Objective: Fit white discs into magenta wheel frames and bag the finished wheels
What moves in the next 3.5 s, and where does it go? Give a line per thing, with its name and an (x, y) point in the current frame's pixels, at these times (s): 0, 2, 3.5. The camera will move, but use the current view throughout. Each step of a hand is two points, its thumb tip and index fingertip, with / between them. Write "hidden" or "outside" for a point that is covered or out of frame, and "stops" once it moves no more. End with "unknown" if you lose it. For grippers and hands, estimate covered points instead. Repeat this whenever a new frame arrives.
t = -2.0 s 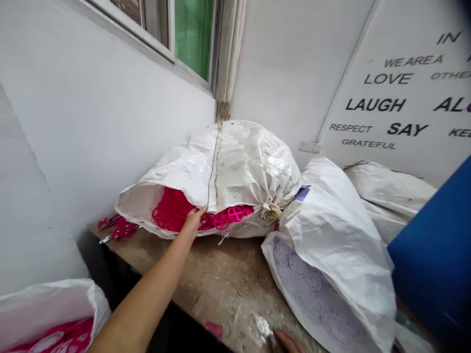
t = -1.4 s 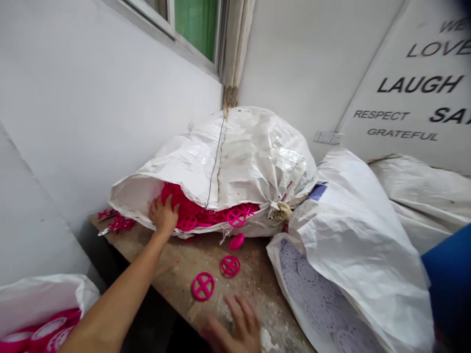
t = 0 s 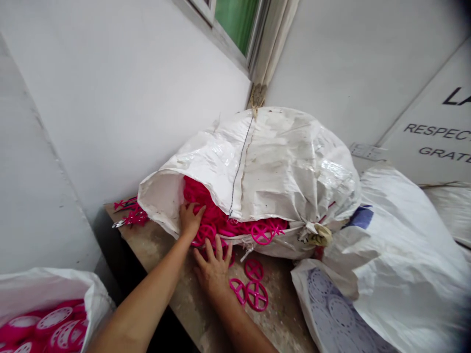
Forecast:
bunch of magenta wheel frames: (204, 226) hidden (266, 294)
right hand: (193, 268)/(195, 250) (206, 287)/(201, 271) (228, 272)/(223, 264)

